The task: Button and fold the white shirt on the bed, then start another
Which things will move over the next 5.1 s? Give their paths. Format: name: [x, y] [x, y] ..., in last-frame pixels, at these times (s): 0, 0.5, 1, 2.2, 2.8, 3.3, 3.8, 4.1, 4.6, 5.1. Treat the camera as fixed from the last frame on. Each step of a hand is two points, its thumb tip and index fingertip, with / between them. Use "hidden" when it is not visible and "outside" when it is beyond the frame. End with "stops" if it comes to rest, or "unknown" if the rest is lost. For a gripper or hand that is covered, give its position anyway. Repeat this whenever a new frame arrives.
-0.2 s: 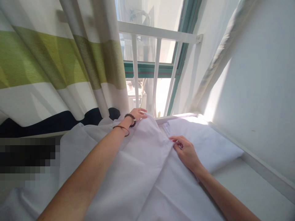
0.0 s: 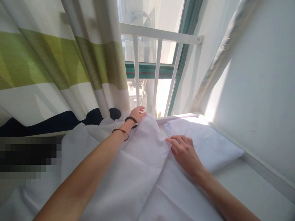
white button-up shirt: [130, 175] [130, 180] [129, 180] [130, 181] [129, 183] [125, 196] [123, 194] [121, 192] [121, 186] [120, 183]
left hand: [146, 113]/[145, 109] [160, 136]/[162, 126] [157, 126]/[157, 117] [156, 119]/[148, 123] [157, 117]/[147, 122] [134, 158]/[137, 144] [133, 164]/[137, 147] [133, 164]/[136, 147] [133, 155]/[135, 145] [139, 143]/[142, 134]
right hand: [174, 145]/[166, 142] [173, 146]/[166, 143] [165, 153]/[165, 150] [154, 164]/[157, 146] [154, 162]/[156, 144] [150, 158]/[156, 146] [143, 137]/[145, 126] [141, 129]/[145, 119] [144, 124]/[147, 122] [143, 125]/[147, 119]

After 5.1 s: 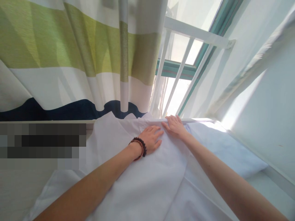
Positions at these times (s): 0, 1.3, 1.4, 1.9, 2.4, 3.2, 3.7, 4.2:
white button-up shirt: [141, 178] outside outside outside outside outside outside outside
left hand: [161, 140]/[163, 132] outside outside outside unknown
right hand: [164, 123]/[166, 118] [136, 181]/[129, 165] [131, 188]/[126, 169] [148, 216]/[143, 181] outside outside unknown

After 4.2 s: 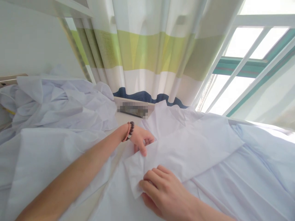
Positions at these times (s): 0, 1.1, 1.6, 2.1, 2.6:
white button-up shirt: [177, 161] [178, 165] [178, 162] [174, 163] [171, 164]
left hand: [146, 159]/[150, 149] [173, 148]/[177, 140] [171, 143]/[176, 135] [170, 140]/[171, 130] [158, 136]/[160, 129]
right hand: [146, 190]/[142, 193] outside/[133, 186] [153, 215]/[145, 187] [190, 142]/[184, 133] [189, 147]/[187, 138]

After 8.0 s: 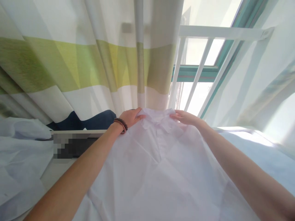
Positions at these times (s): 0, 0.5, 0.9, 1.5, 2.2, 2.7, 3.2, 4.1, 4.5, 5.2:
white button-up shirt: [160, 171] [158, 166] [164, 204] outside outside outside outside outside outside outside
left hand: [145, 116]/[141, 113] [141, 110]/[137, 107] [142, 159]/[138, 146] [94, 174]/[112, 168] [109, 157]/[103, 162] [111, 165]/[110, 147] [108, 183]/[113, 150] [152, 215]/[146, 210] outside/[141, 218] [142, 216]/outside
right hand: [171, 115]/[168, 117] [170, 106]/[172, 108] [195, 148]/[202, 150] [210, 188]/[198, 183] [175, 212]/[165, 189] outside/[136, 204] [172, 217]/[162, 179] [198, 208]/[196, 206] [208, 215]/[206, 209] [204, 206]/[200, 214]

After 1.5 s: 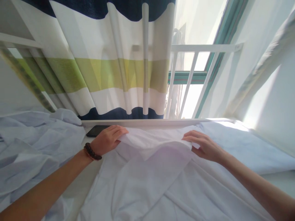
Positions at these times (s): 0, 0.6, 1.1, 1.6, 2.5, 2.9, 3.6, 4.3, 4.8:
white button-up shirt: [154, 172] [155, 176] [154, 174] [152, 174] [159, 171] [160, 169] stops
left hand: [118, 138]/[128, 135] [125, 133]/[120, 138] [126, 138]/[124, 129] [124, 149]/[126, 130] [153, 160]/[149, 161] [153, 165]/[147, 164] [147, 161]/[158, 168] [155, 163]/[157, 164] [153, 162]/[153, 165]
right hand: [189, 146]/[182, 144] [165, 152]/[161, 148] [148, 177]/[143, 157] [165, 160]/[160, 146] [181, 157]/[180, 158] [186, 158]/[186, 159] [185, 156]/[183, 162] [184, 163]/[181, 164] [183, 163]/[180, 163]

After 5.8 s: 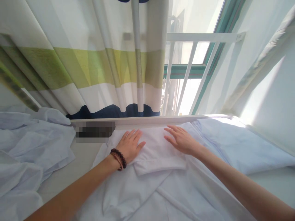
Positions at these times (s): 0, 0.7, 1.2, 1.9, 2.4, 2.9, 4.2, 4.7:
white button-up shirt: [156, 172] [156, 174] [157, 177] [158, 181] [157, 181] [156, 177] stops
left hand: [143, 143]/[141, 134] [132, 145]/[127, 134] [131, 161]/[137, 150] [131, 175]/[140, 175] [125, 188]/[137, 184] [139, 145]/[138, 135] [129, 134]/[126, 134] [129, 132]/[125, 137]
right hand: [167, 138]/[166, 131] [176, 135]/[179, 127] [174, 144]/[171, 136] [191, 175]/[181, 173] [190, 186]/[178, 182] [168, 137]/[169, 130] [178, 130]/[178, 127] [178, 130]/[178, 126]

